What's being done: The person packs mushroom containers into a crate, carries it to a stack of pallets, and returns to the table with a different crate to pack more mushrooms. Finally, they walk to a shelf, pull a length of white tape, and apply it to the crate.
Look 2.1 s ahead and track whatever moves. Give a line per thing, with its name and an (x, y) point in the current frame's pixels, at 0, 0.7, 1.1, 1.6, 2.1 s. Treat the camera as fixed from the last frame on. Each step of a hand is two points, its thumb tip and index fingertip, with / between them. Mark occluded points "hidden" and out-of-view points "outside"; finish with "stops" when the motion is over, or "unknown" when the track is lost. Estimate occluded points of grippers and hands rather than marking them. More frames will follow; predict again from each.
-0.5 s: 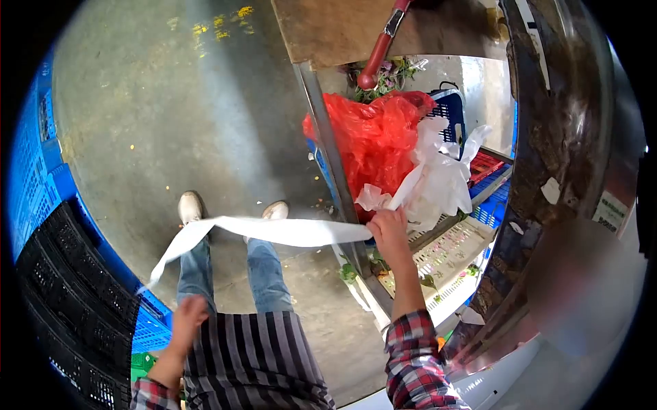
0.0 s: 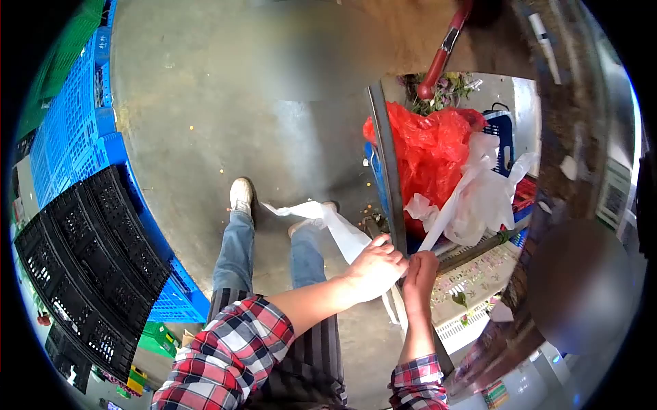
white plastic tape strip: (342, 233) (163, 349) hidden hidden (97, 355)
left hand: (392, 273)/(394, 270) (167, 359)/(162, 342) unknown
right hand: (415, 258)/(414, 259) (267, 285)/(274, 254) unknown

